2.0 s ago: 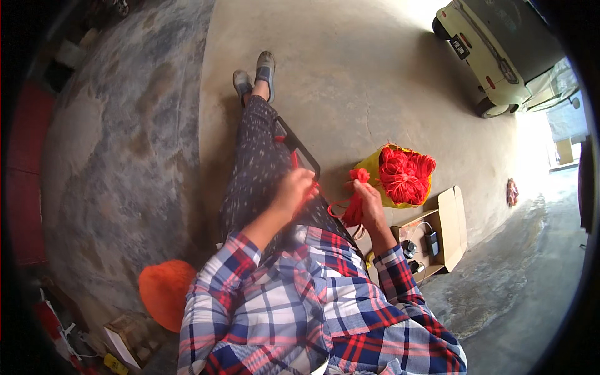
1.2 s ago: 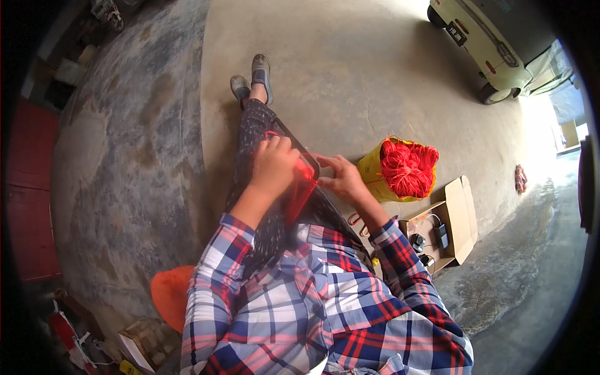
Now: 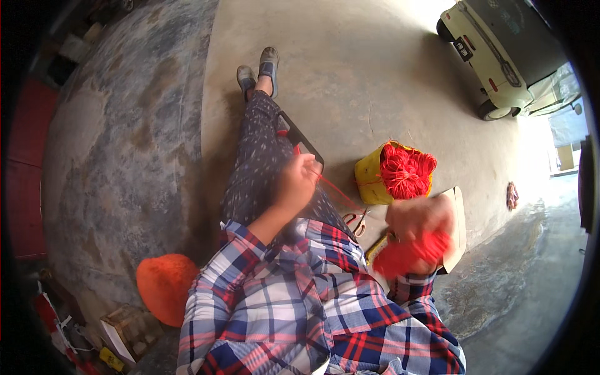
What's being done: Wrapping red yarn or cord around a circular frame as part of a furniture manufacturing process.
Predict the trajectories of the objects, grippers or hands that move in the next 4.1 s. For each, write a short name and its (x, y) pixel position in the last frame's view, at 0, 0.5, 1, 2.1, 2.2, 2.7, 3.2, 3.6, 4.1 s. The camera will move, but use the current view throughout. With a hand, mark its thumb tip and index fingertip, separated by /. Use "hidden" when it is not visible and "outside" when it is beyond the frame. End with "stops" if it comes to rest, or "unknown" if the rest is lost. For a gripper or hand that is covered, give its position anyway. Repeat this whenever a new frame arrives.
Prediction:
small red cord bundle: (412, 253) (304, 168) (433, 187) (286, 153) (286, 158) (349, 235) (346, 334) (393, 254) (304, 164)
left hand: (316, 166)/(312, 161) (296, 142)/(296, 156) (315, 153)/(313, 167) (291, 153)/(301, 146) (293, 154)/(296, 151) (317, 183)/(314, 171) (316, 180)/(317, 168) (305, 152)/(310, 159) (294, 141)/(292, 152)
right hand: (410, 265)/(421, 227) (323, 177)/(326, 157) (436, 190)/(425, 192) (338, 168)/(335, 159) (324, 170)/(321, 157) (384, 235)/(373, 222) (358, 365)/(331, 346) (386, 258)/(378, 241) (319, 170)/(322, 154)

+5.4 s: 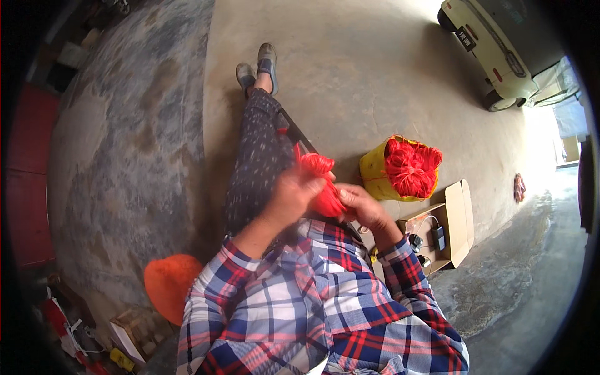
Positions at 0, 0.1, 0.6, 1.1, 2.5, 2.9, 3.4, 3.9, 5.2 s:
small red cord bundle: (322, 184) (314, 170) (344, 155) (332, 289) (407, 188) (357, 202) (279, 154) (356, 148) (305, 163)
left hand: (323, 183)/(330, 170) (308, 161)/(316, 146) (314, 171)/(313, 160) (322, 177)/(318, 171) (315, 145)/(316, 163) (349, 210)/(347, 191) (295, 160)/(299, 156) (325, 177)/(318, 168) (311, 144)/(309, 153)
right hand: (340, 189)/(325, 197) (351, 171)/(341, 171) (349, 157)/(352, 148) (338, 276)/(306, 260) (417, 171)/(402, 166) (368, 191)/(350, 188) (326, 165)/(323, 150) (381, 141)/(370, 136) (314, 170)/(316, 152)

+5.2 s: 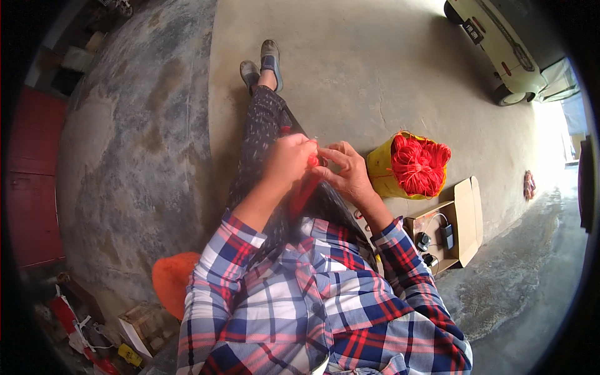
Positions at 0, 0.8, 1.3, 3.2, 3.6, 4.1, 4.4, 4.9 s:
small red cord bundle: (308, 163) (402, 171) (397, 199) (363, 188) (379, 190) (309, 177) (383, 150) (402, 216)
left hand: (314, 143)/(312, 153) (315, 145)/(321, 157) (322, 179)/(316, 170) (321, 181)/(319, 179) (329, 171)/(316, 150) (300, 154)/(295, 164) (316, 146)/(317, 157) (308, 149)/(307, 167)
right hand: (317, 170)/(319, 152) (426, 148)/(408, 147) (415, 183)/(403, 182) (351, 193)/(353, 185) (375, 202)/(369, 186) (319, 181)/(319, 169) (387, 144)/(376, 144) (401, 212)/(400, 217)

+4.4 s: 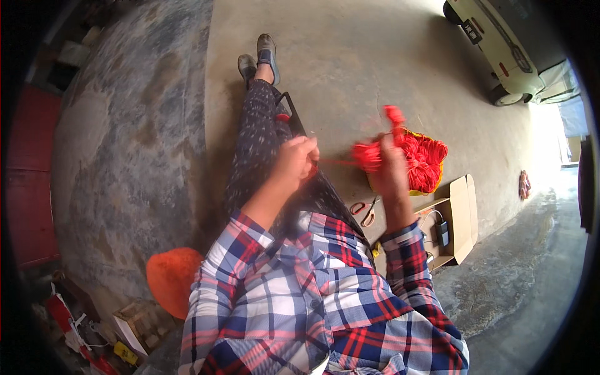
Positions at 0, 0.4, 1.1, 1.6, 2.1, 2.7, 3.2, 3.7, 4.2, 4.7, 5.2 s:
small red cord bundle: (379, 143) (397, 210) (279, 153) (364, 144) (414, 275) (322, 174) (412, 130) (402, 193) (302, 174) (336, 144) (379, 274)
left hand: (312, 139)/(312, 150) (303, 143)/(302, 161) (290, 155)/(296, 147) (313, 170)/(308, 165) (318, 169)/(311, 162) (300, 145)/(301, 156) (307, 136)/(304, 149) (296, 153)/(299, 170) (303, 168)/(308, 154) (307, 170)/(303, 161) (320, 178)/(311, 171)
right hand: (383, 138)/(372, 137) (396, 207)/(395, 211) (337, 161)/(330, 155) (375, 154)/(375, 146) (449, 272)/(423, 254) (316, 166)/(315, 159) (422, 119)/(408, 116) (409, 181)/(398, 181) (347, 165)/(332, 166) (342, 145)/(344, 131) (412, 237)/(388, 219)

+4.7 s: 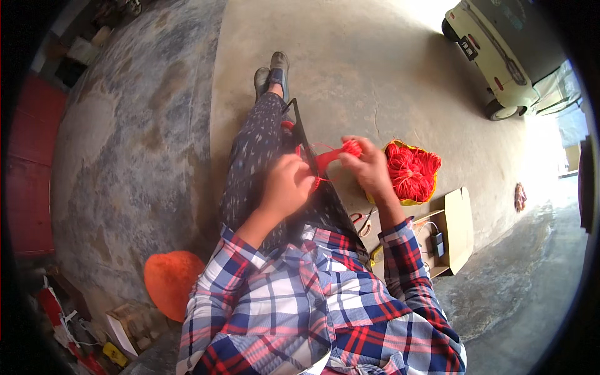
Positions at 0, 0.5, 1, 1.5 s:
small red cord bundle: (337, 154) (378, 263) (328, 178) (321, 164)
left hand: (310, 178)/(305, 169) (321, 186)/(313, 179) (306, 165)/(308, 170) (310, 148)/(308, 157)
right hand: (342, 155)/(344, 142) (406, 227)/(384, 214) (331, 181)/(327, 170) (318, 176)/(317, 161)

